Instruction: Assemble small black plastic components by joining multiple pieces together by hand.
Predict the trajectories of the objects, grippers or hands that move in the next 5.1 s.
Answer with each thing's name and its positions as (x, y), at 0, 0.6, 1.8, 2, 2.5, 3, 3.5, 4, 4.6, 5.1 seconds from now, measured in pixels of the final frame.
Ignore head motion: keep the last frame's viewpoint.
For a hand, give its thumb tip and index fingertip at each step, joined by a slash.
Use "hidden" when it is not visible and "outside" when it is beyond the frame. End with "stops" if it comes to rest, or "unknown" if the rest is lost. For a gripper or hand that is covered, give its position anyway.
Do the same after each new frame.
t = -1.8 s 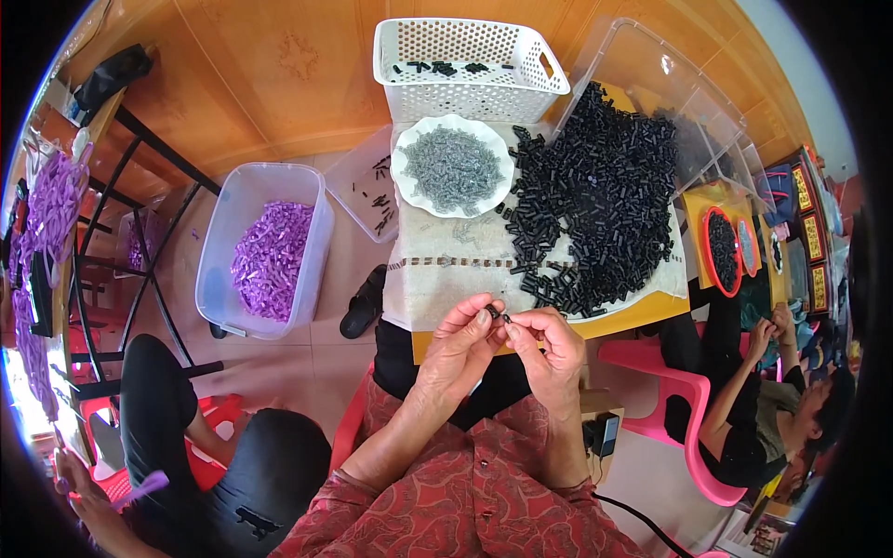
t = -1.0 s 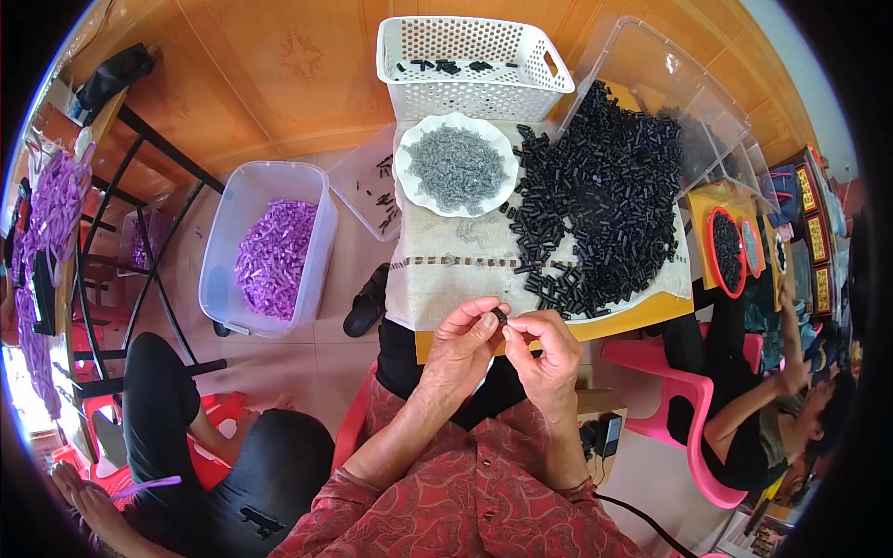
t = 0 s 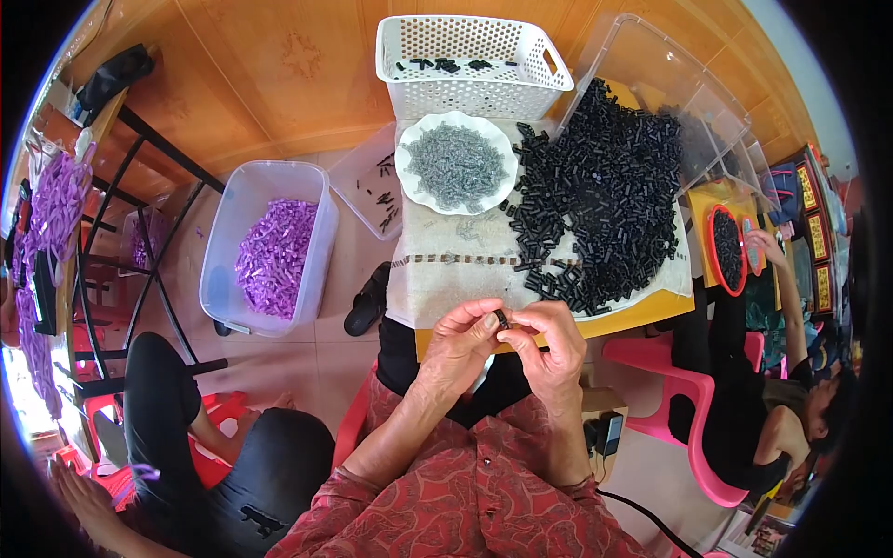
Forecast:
small black plastic component: hidden hidden hidden hidden hidden hidden hidden hidden (549, 282) (515, 299)
left hand: (487, 319)/(495, 303) (490, 322)/(498, 304) (506, 344)/(505, 300) (508, 339)/(506, 298) (475, 285)/(481, 267) (451, 38)/(457, 49) (493, 259)/(496, 252) (509, 281)/(510, 274) (511, 287)/(518, 279) (500, 311)/(508, 301)
right hand: (508, 328)/(522, 316) (498, 336)/(508, 305) (505, 332)/(516, 314) (504, 330)/(516, 313) (502, 325)/(514, 289) (513, 319)/(515, 307) (579, 259)/(584, 254) (578, 250)/(580, 248) (557, 294)/(558, 281) (525, 304)/(526, 293)

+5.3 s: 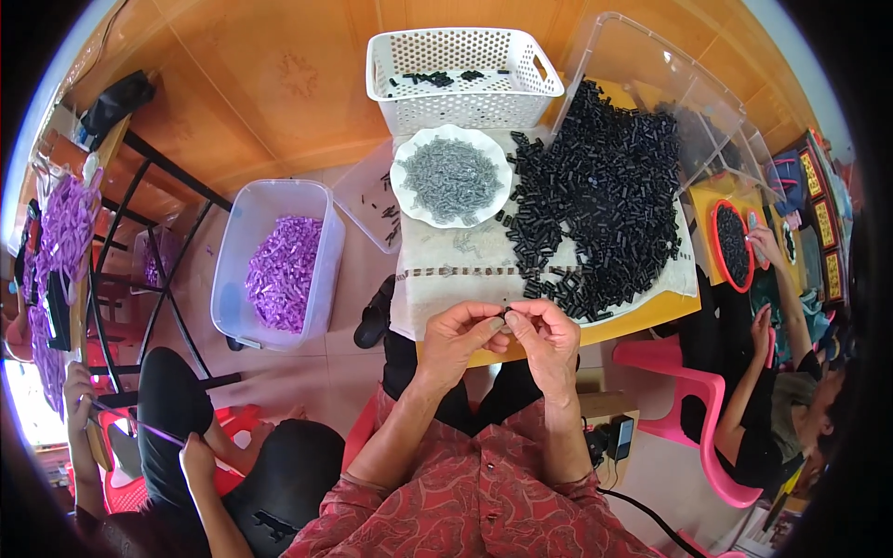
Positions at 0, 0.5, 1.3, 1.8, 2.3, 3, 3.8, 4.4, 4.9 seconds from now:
small black plastic component: (505, 312) (483, 306) (469, 302) (460, 295) (469, 304) (470, 299) (485, 310) stops
small gray plastic insert: hidden hidden hidden (499, 273) (478, 313) hidden hidden hidden hidden
left hand: (494, 321)/(500, 308) (476, 313)/(479, 295) (472, 312)/(467, 291) (450, 303)/(454, 281) (458, 309)/(461, 290) (463, 304)/(467, 291) (471, 313)/(478, 299) stops
right hand: (513, 318)/(514, 308) (496, 312)/(494, 302) (487, 257)/(491, 254) (507, 281)/(508, 280) (486, 314)/(491, 315) (486, 303)/(495, 305) (504, 325)/(507, 311) (502, 328)/(504, 314) (499, 327)/(502, 317)

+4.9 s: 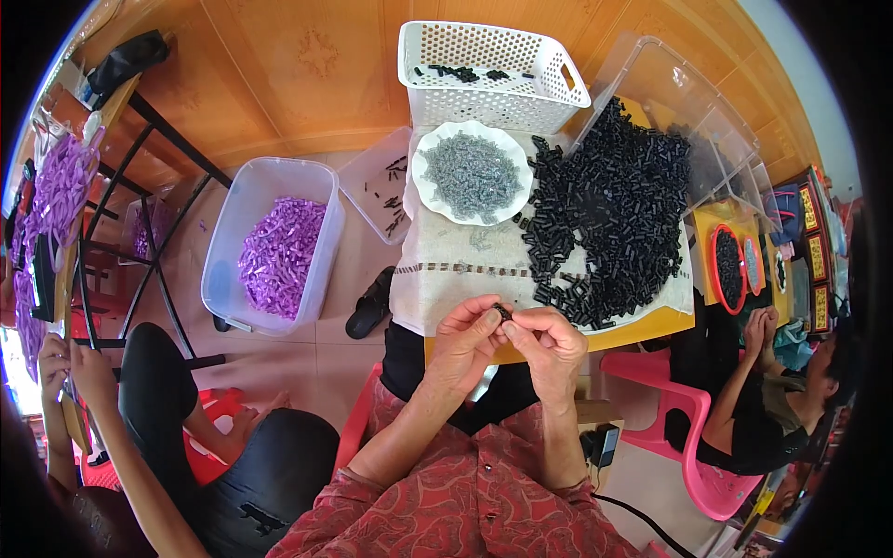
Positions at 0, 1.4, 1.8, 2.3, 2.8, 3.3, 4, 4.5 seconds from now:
small black plastic component: (501, 311) (512, 328) (517, 328) hidden hidden hidden hidden hidden
left hand: (489, 316)/(494, 300) (506, 329)/(510, 297) (514, 352)/(516, 308) (505, 323)/(510, 297) (485, 108)/(493, 114) (488, 161)/(490, 162) (504, 303)/(508, 297) (508, 315)/(511, 301)
right hand: (513, 328)/(517, 318) (508, 343)/(517, 317) (510, 342)/(524, 323) (508, 336)/(519, 310) (520, 334)/(520, 322) (562, 304)/(563, 295) (560, 279)/(563, 272) (524, 317)/(531, 300)

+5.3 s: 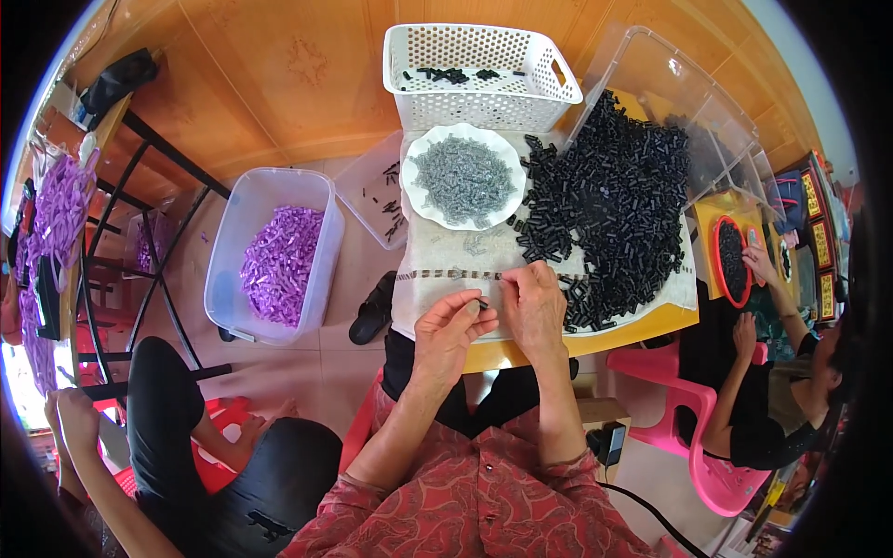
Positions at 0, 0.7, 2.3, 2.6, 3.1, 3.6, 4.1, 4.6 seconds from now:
small black plastic component: (483, 306) (482, 306) (503, 325) (504, 324) (506, 326) (499, 318) stops
small black plastic piece: hidden hidden hidden hidden (566, 252) (534, 303) (508, 324) (506, 326)
left hand: (470, 306)/(476, 293) (471, 308)/(479, 292) (491, 321)/(503, 312) (493, 321)/(504, 313) (495, 323)/(506, 313) (488, 319)/(497, 305) stops
right hand: (510, 284)/(513, 279) (511, 314)/(514, 306) (581, 269)/(580, 263) (576, 261)/(571, 254) (578, 262)/(575, 254) (538, 314)/(542, 306) (511, 330)/(518, 326) (511, 330)/(521, 327)

